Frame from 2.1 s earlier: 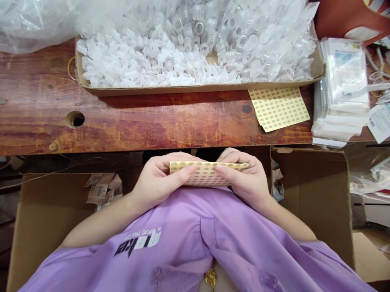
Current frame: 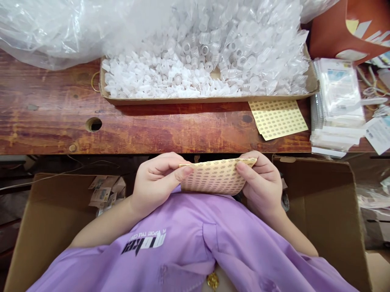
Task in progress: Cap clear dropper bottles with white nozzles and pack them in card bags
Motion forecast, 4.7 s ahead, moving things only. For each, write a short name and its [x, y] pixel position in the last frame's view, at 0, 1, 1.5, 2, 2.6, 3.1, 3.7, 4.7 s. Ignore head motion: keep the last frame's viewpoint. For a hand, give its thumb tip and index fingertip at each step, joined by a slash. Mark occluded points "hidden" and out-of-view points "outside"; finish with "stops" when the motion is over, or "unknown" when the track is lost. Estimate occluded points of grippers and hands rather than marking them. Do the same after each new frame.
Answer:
yellow sticker sheet: [214, 176] [213, 177] [213, 176] [213, 177] [214, 172] [219, 174] [216, 172] [208, 170]
left hand: [193, 167]/[194, 175] [207, 171]/[205, 164] [204, 172]/[204, 169] [199, 173]/[203, 175] [201, 175]/[208, 177] [210, 179]/[227, 171] [209, 173]/[214, 176] [203, 170]/[204, 174]
right hand: [236, 165]/[238, 166] [233, 169]/[233, 171] [222, 173]/[227, 166] [219, 179]/[222, 169] [219, 177]/[223, 172] [220, 176]/[227, 171] [220, 173]/[221, 169] [219, 168]/[216, 167]

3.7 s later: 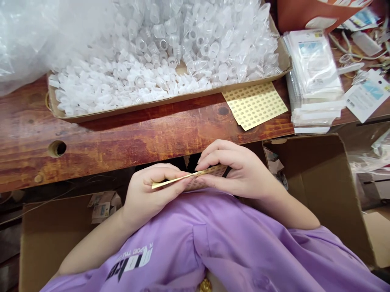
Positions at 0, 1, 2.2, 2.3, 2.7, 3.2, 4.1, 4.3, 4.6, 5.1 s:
yellow sticker sheet: [194, 178] [189, 178] [187, 173] [186, 174] [189, 175] [188, 183] [188, 179] stops
left hand: [189, 180]/[193, 183] [182, 178]/[183, 183] [180, 192]/[186, 188] [179, 193]/[187, 190] [179, 195]/[187, 192] [180, 192]/[190, 190] [183, 191]/[186, 191] [186, 193]/[189, 192] [185, 190]/[187, 192] [184, 183]/[185, 183]
right hand: [197, 180]/[199, 175] [197, 173]/[193, 174] [193, 175]/[193, 177] [193, 176]/[194, 178] [193, 178]/[196, 180] [194, 177]/[196, 177] [195, 174]/[194, 174] [195, 175]/[195, 174] [197, 175]/[198, 173] [196, 172]/[198, 171]

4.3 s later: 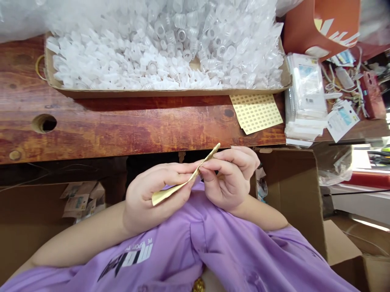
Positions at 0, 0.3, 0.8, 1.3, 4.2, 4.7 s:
yellow sticker sheet: [191, 174] [191, 173] [189, 172] [189, 167] [181, 135] [181, 135]
left hand: [190, 185]/[198, 183] [189, 183]/[196, 183] [189, 175]/[193, 174] [186, 166]/[189, 162] unknown
right hand: [203, 167]/[202, 167] [207, 167]/[205, 166] [206, 164]/[205, 165] [208, 158]/[206, 160] [171, 69]/[173, 75] [162, 77]/[163, 81]

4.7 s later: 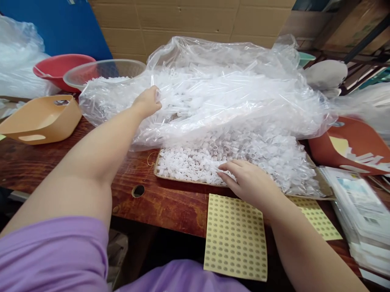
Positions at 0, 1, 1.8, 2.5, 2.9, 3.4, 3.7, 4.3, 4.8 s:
bunch of clear plastic tubes: [157, 93] [229, 174] [249, 272] outside outside outside outside outside [198, 246]
left hand: [161, 107]/[160, 96] [220, 182]/[223, 180] outside outside [222, 285]/[243, 259] outside/[259, 289] outside outside outside
right hand: [221, 173]/[219, 172] [225, 182]/[222, 143] [255, 274]/[252, 268] outside outside/[287, 291] outside outside/[244, 277] outside/[219, 242] outside

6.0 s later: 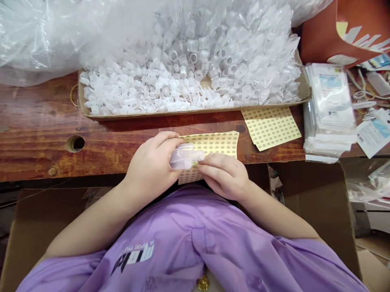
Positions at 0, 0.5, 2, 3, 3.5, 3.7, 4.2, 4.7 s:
yellow sticker sheet: [209, 154] [206, 166] [207, 156] [204, 154] [202, 153] [204, 152] [199, 152] [196, 159]
bunch of clear plastic tubes: [185, 157] [187, 163] [184, 158] [176, 157] [175, 159] [179, 172] [188, 172] [183, 184]
left hand: [179, 159]/[183, 143] [176, 161]/[183, 142] [178, 157]/[184, 140] [176, 154]/[179, 137] [175, 156]/[179, 139] [177, 163]/[183, 148] [174, 161]/[181, 154] [171, 169]/[178, 165]
right hand: [203, 172]/[196, 172] [185, 136]/[182, 137] [210, 151]/[214, 157] [200, 156]/[200, 156] [194, 153]/[199, 150] [204, 125]/[204, 127] [182, 126]/[182, 125] [184, 133]/[185, 135]

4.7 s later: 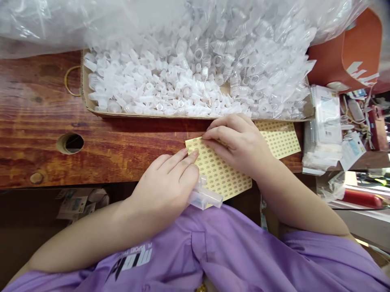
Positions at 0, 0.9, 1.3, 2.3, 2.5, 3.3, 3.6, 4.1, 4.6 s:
bunch of clear plastic tubes: [203, 195] [204, 191] [202, 189] [194, 184] [193, 184] [192, 184] [199, 187] [198, 192] [198, 192]
left hand: [191, 179]/[193, 172] [191, 178]/[196, 168] [189, 179]/[196, 167] [198, 178]/[194, 171] [200, 179]/[191, 176] [197, 177]/[191, 177] [190, 177]/[193, 168] [184, 180]/[194, 171] [185, 179]/[194, 170]
right hand: [205, 139]/[204, 141] [215, 145]/[214, 146] [207, 137]/[205, 135] [209, 199]/[210, 203] [209, 192]/[207, 197] [209, 190]/[201, 199] [210, 164]/[208, 169] [213, 140]/[208, 142] [217, 141]/[214, 142]

